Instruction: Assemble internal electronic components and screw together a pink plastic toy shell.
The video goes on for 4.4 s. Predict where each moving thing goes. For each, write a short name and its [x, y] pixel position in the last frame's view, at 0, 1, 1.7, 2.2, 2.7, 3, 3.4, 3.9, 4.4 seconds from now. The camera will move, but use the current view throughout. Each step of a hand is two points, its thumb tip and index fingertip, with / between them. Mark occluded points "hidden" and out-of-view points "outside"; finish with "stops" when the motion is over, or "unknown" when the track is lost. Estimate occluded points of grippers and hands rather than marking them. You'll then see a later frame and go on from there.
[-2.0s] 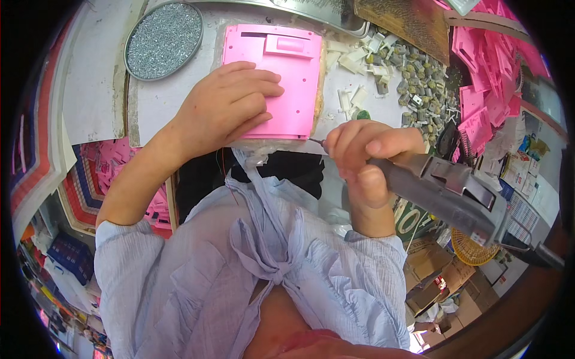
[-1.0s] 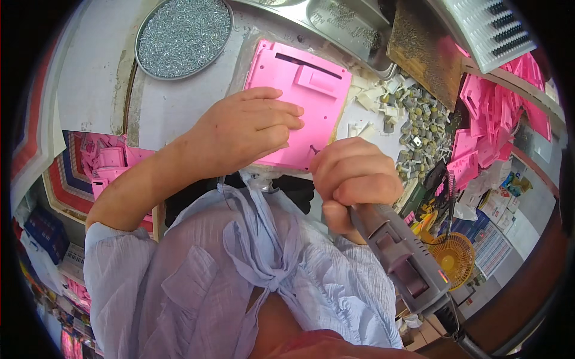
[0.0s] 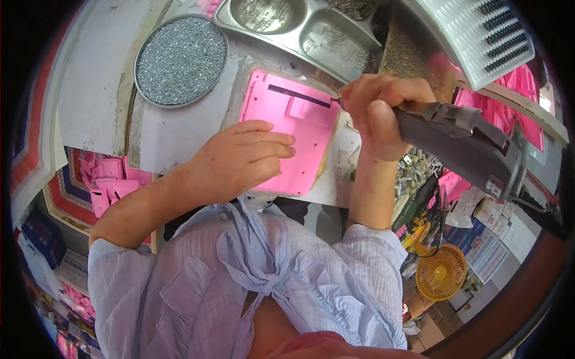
gray electric screwdriver: [445, 139] [379, 269] [391, 67] [386, 108] [340, 284] [315, 303] [345, 239] [330, 295] [318, 291]
closed pink toy shell: [286, 133] [269, 139] stops
left hand: [269, 172]/[272, 166] [252, 156]/[248, 143] [188, 72]/[183, 71] [186, 60]/[178, 63] [208, 105]/[203, 103] [223, 139]/[214, 133] [202, 140]/[187, 141] [227, 166]/[222, 163] [229, 175]/[248, 161]
right hand: [371, 103]/[383, 99] [328, 293]/[336, 223] [277, 44]/[288, 37] [263, 79]/[285, 75] [304, 240]/[231, 77] [226, 263]/[235, 154] [227, 202]/[246, 171] [233, 253]/[246, 201] [237, 269]/[250, 231]

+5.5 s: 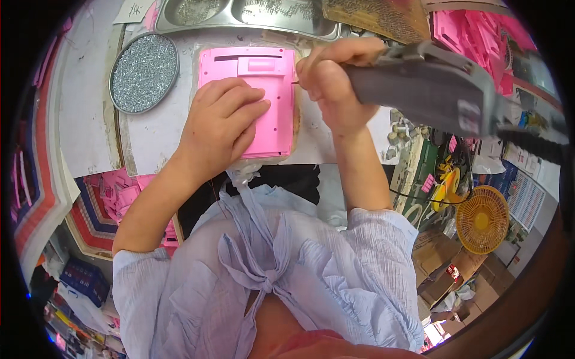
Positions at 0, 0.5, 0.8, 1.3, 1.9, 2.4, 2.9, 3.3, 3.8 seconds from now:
gray electric screwdriver: [413, 85] [422, 186] [400, 160] [509, 161] [462, 34] [476, 54] outside stops
closed pink toy shell: [247, 101] [249, 105] [253, 101] [136, 189] hidden hidden hidden hidden hidden
open pink toy shell with circuit board: hidden hidden hidden hidden hidden hidden outside [259, 97] [247, 103]
left hand: [251, 122]/[263, 104] [249, 98]/[257, 72] [264, 79]/[263, 53] [118, 194]/[114, 189] unknown
right hand: [319, 66]/[332, 52] [346, 147]/[359, 117] [321, 134]/[333, 114] [454, 111]/[462, 67] [393, 41]/outside [400, 64]/[404, 11] [203, 99]/[199, 34] [294, 81]/[273, 85] [274, 96]/[300, 99]

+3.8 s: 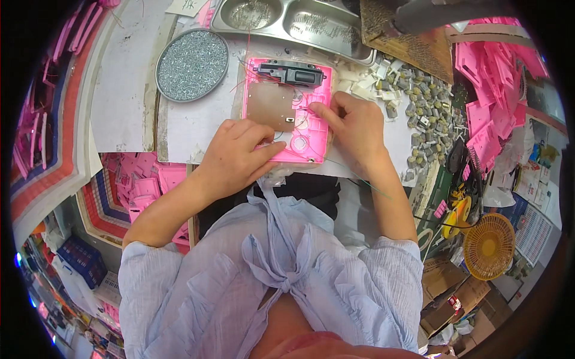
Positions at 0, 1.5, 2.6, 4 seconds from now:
left hand: [270, 163]/[281, 146] [246, 190]/[242, 187] [253, 169]/[251, 160] [245, 167]/[246, 155]
right hand: [312, 109]/[334, 115] [252, 170]/[255, 154] unknown

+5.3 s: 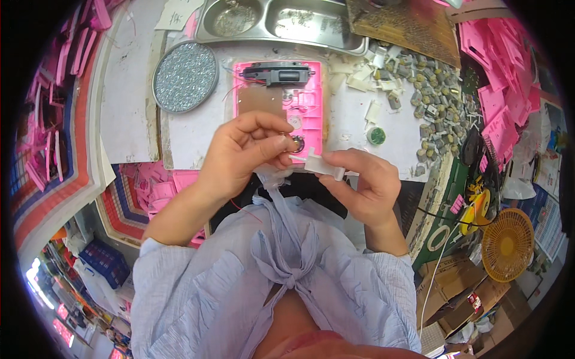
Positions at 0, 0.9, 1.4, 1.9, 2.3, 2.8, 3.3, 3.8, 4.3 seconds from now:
white plastic piece: [324, 167] [365, 150] [342, 131] [304, 122] [295, 123] [306, 124] stops
small gray motor: hidden hidden hidden hidden hidden [422, 121] [380, 133] [384, 132] [390, 137]
left hand: [278, 138]/[287, 127] [309, 111]/[297, 106] [301, 109]/[297, 103] [283, 109]/[280, 102] [280, 112]/[278, 107] [283, 114]/[281, 107] [368, 126]/[363, 122] [379, 82]/[400, 75] [369, 25]/[362, 19]
right hand: [323, 179]/[324, 155] [360, 162]/[365, 144] [341, 141]/[347, 126] [317, 133]/[313, 119] [306, 132]/[305, 124] [414, 116]/[425, 120] [376, 142]/[390, 127] [388, 147]/[387, 122] [390, 153]/[392, 128]

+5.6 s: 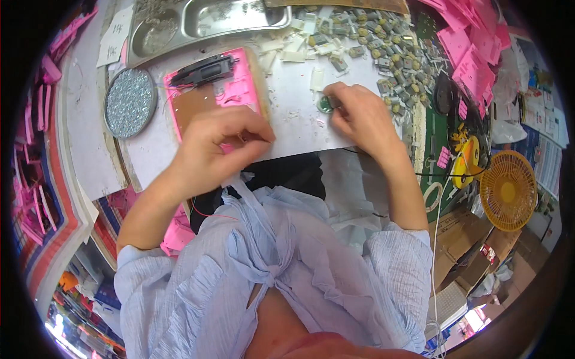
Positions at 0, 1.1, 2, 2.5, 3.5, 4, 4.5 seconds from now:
small gray motor: [333, 101] [260, 136] [253, 144] [264, 79] hidden hidden hidden
left hand: [260, 146]/[266, 138] [246, 146]/[242, 137] [237, 148]/[226, 136] [235, 129]/[234, 121] [193, 116]/[187, 115] [189, 116]/[182, 112] [187, 115]/[182, 111]
right hand: [337, 107]/[331, 91] [272, 143]/[262, 125] [267, 156]/[255, 147] [271, 92]/[273, 73] [227, 99]/[214, 88] [201, 102]/[188, 97] [200, 103]/[192, 97]

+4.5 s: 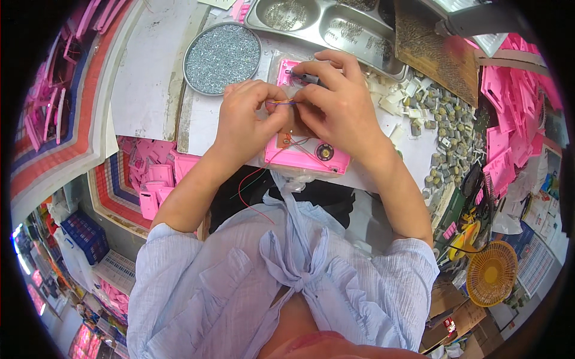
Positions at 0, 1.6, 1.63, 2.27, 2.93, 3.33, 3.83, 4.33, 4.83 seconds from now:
small gray motor: hidden hidden hidden hidden [327, 102] [342, 110] stops
black soldering iron: hidden hidden hidden hidden hidden hidden [482, 214] [455, 201] [396, 178]
left hand: [281, 107]/[278, 100] [286, 96]/[282, 92] [285, 95]/[281, 92] [280, 87]/[279, 90] [317, 107]/[326, 83] [340, 105]/[340, 103] [334, 107]/[333, 100] [331, 120]/[342, 114] [331, 116]/[334, 110]
right hand: [303, 105]/[302, 95] [305, 91]/[305, 85] [305, 91]/[306, 84] [304, 92]/[302, 83] [338, 111]/[342, 104] [356, 112]/[362, 106] [486, 221]/[484, 213] [485, 253]/[487, 242] [384, 173]/[394, 160]

